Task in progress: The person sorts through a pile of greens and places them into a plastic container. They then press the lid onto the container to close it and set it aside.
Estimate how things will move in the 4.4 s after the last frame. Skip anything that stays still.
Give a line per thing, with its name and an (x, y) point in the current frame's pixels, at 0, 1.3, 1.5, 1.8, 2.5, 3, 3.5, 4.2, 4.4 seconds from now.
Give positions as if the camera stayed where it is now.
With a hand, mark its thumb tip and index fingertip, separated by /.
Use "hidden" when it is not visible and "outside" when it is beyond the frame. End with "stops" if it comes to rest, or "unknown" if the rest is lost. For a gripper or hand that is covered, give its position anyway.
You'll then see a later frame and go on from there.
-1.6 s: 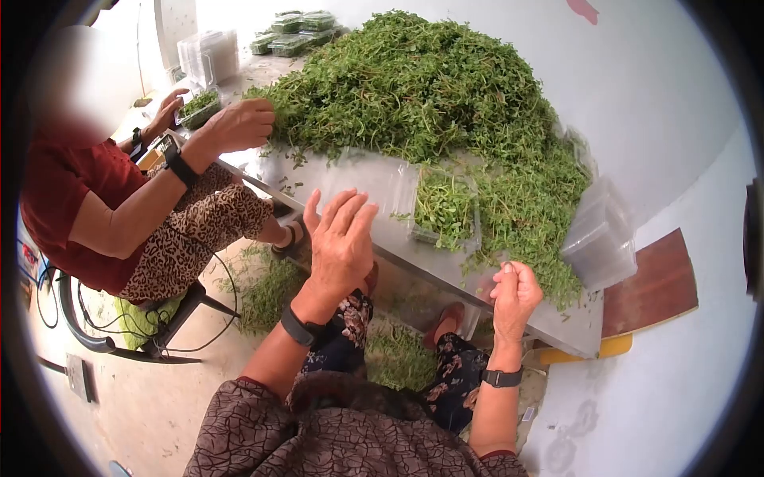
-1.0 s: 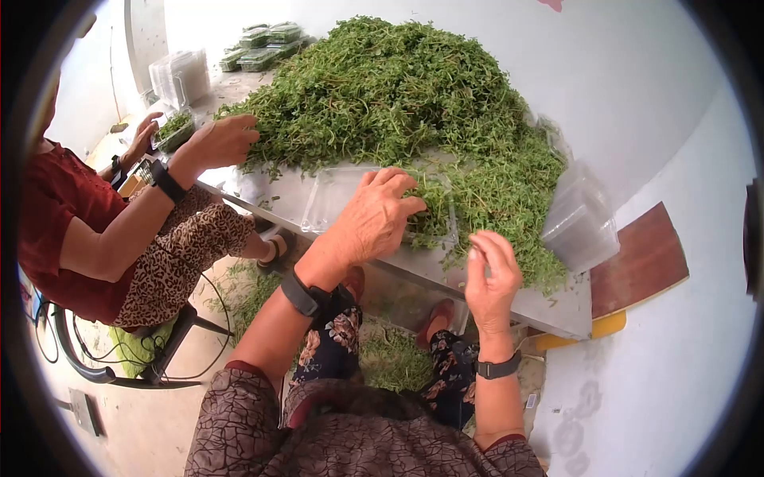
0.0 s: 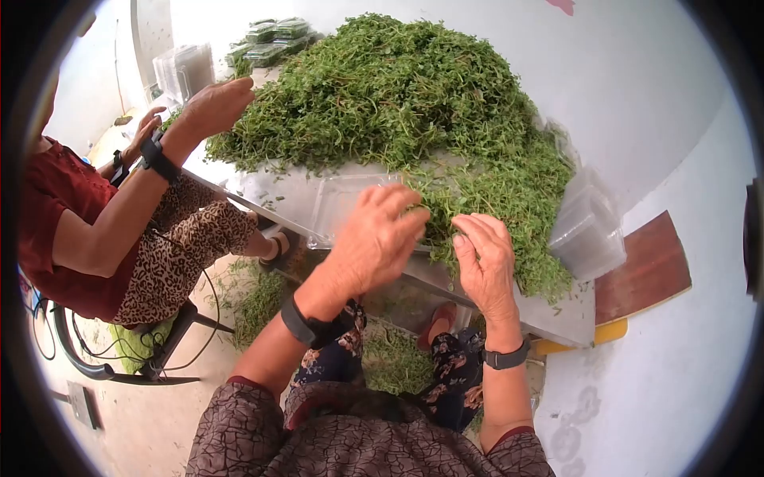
clear plastic clamshell container with greens: (425, 215) (425, 215) (425, 215) (425, 215) (416, 222) (412, 227) stops
left hand: (413, 234)/(427, 211) (377, 249)/(389, 218) (303, 239)/(322, 211) (311, 237)/(331, 221) (346, 274)/(361, 264) (349, 287)/(371, 268) (349, 287)/(373, 266) (353, 290)/(378, 270) (355, 282)/(382, 260)
right hand: (456, 237)/(457, 220) (456, 206)/(450, 192) (474, 257)/(472, 220) (452, 262)/(453, 233) (462, 225)/(460, 223) (421, 184)/(416, 169) (429, 203)/(417, 188) (434, 196)/(431, 192) (430, 198)/(425, 183)

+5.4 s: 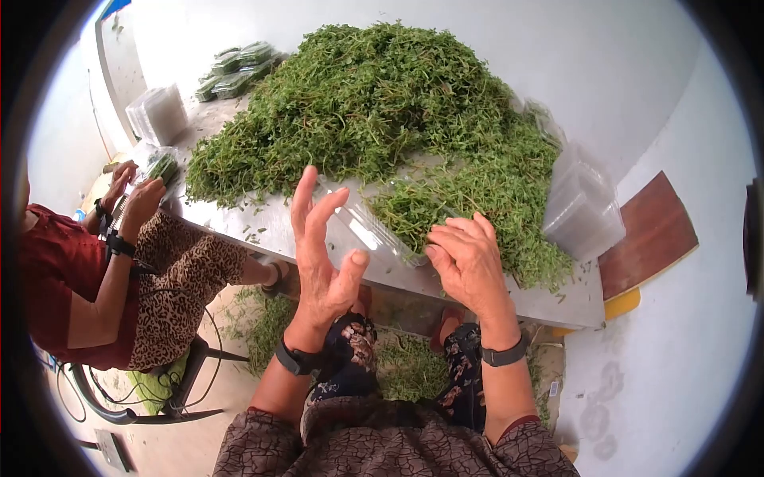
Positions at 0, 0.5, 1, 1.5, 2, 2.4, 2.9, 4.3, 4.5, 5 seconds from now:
clear plastic clamshell container with greens: (403, 219) (417, 208) (416, 220) (401, 236) (399, 235) (397, 233) (398, 233) (375, 370) (373, 374) (378, 378)
left hand: (372, 251)/(340, 191) (398, 185)/(387, 143) (393, 210)/(371, 179) (373, 252)/(349, 214) (346, 254)/(323, 236) (346, 264)/(332, 241) (346, 250)/(332, 224) (329, 378)/(331, 359) (321, 380)/(326, 363) (326, 398)/(326, 381)
right hand: (432, 249)/(435, 237) (452, 241)/(464, 222) (454, 243)/(465, 221) (444, 257)/(443, 241) (432, 255)/(436, 246) (427, 262)/(433, 248) (429, 257)/(435, 245) (408, 392)/(426, 383) (408, 396)/(425, 387) (417, 399)/(430, 390)

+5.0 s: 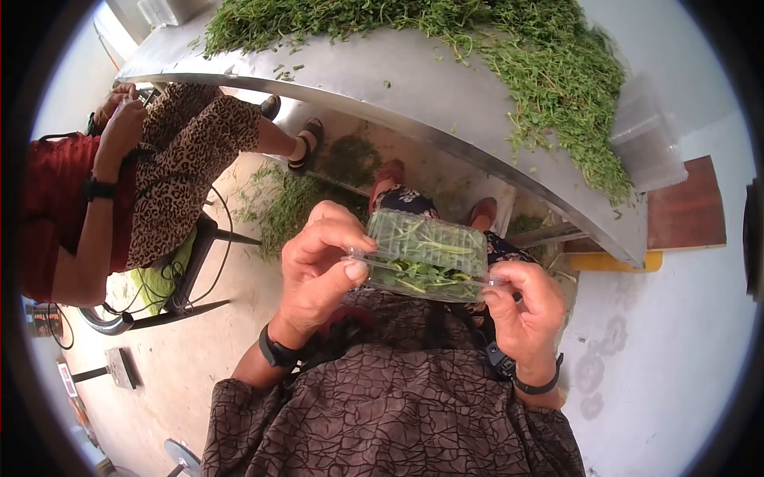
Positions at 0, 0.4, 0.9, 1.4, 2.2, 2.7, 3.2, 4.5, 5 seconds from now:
clear plastic clamshell container with greens: (425, 256) (423, 263) (417, 278) (411, 283) (416, 289) (411, 309) (411, 316) (413, 311) (409, 320)
left hand: (366, 272)/(368, 248) (365, 281)/(365, 257) (356, 297)/(353, 277) (355, 304)/(351, 285) (365, 306)/(361, 289) (362, 310)/(363, 299) (352, 316)/(358, 309) (353, 308)/(357, 304) (351, 318)/(354, 309)
right hand: (480, 287)/(498, 276) (475, 293)/(496, 278) (473, 302)/(490, 290) (470, 307)/(484, 294) (477, 309)/(486, 304) (471, 318)/(475, 309) (472, 332)/(471, 320) (469, 329)/(471, 319) (467, 334)/(466, 329)

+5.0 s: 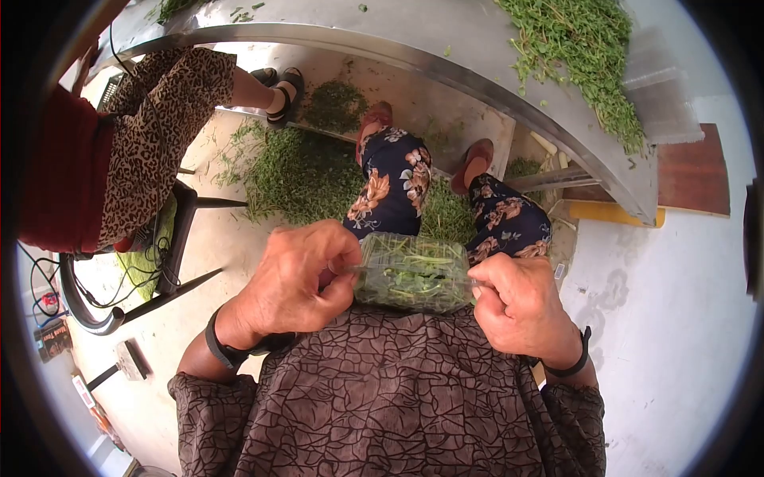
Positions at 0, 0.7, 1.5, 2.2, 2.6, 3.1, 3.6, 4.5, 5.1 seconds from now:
clear plastic clamshell container with greens: (413, 273) (410, 270) (483, 154) (465, 16) (446, 4) (512, 5) (507, 28) (487, 28) (479, 28)
left hand: (344, 274)/(346, 263) (345, 267)/(347, 253) (384, 195)/(378, 119) (442, 60)/(404, 13) (421, 69)/(383, 10) (456, 28)/outside (525, 60)/(559, 43) (526, 67)/(557, 59) (533, 61)/(558, 58)
right hand: (481, 287)/(481, 281) (480, 284)/(480, 275) (569, 206)/(566, 194) (537, 97)/(523, 91) (533, 89)/(523, 75) (567, 91)/(587, 66) (547, 89)/(570, 61) (557, 90)/(574, 73) (560, 88)/(575, 73)

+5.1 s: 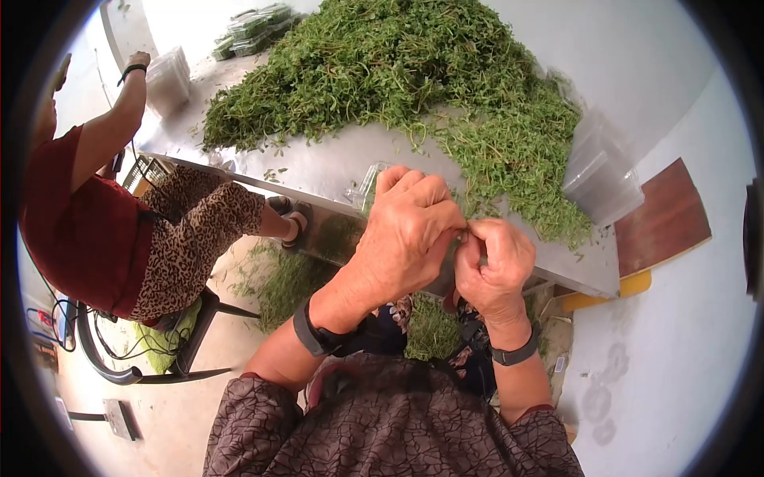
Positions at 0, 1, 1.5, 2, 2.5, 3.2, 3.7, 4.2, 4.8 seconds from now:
clear plastic clamshell container with greens: (406, 215) (423, 177) (401, 170) (323, 122) (323, 129) stops
empty clear plastic clamshell container: hidden hidden hidden hidden hidden (611, 147) (614, 144) (612, 139) (648, 110)
left hand: (443, 229)/(455, 226) (411, 240)/(399, 188) (405, 210)/(428, 181) (306, 151)/(331, 120) (399, 178)/(403, 155) (399, 181)/(397, 172) stops
right hand: (472, 237)/(474, 228) (478, 186)/(470, 193) (456, 194)/(441, 212) (450, 202)/(439, 221) (594, 167)/(602, 157) (607, 164)/(606, 163) (624, 149)/(624, 150) (617, 150)/(624, 148) (667, 148)/(672, 143)

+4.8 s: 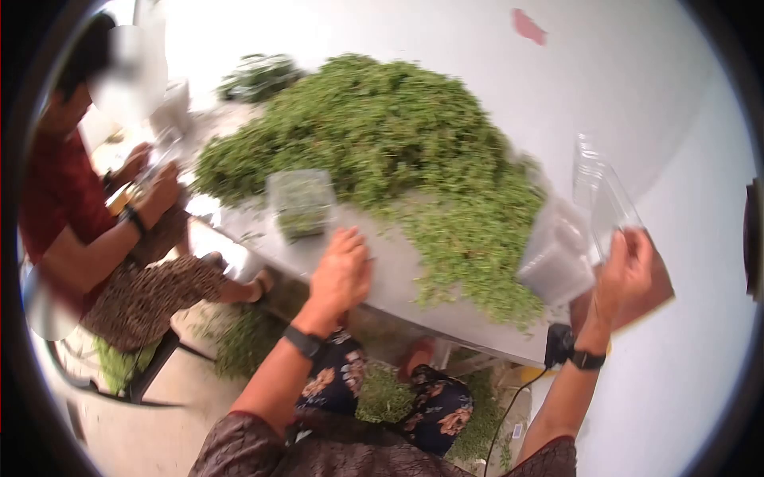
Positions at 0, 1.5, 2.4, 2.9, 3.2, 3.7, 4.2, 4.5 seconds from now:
empty clear plastic clamshell container: (603, 200) (462, 280) (361, 264) (357, 255) (348, 248) (359, 234) (352, 240) (346, 232)
left hand: (368, 263)/(365, 253) (397, 334)/(405, 287) (324, 278)/(333, 266) (328, 279)/(332, 269) (326, 280)/(302, 258) (357, 290)/(355, 257) (355, 282)/(351, 261) (354, 273)/(343, 256)
right hand: (618, 234)/(624, 228) (515, 297)/(504, 298) (418, 332)/(436, 312) (411, 314)/(405, 309) (404, 302)/(394, 302) (409, 289)/(401, 293) (436, 271)/(446, 264) (437, 247)/(452, 213)

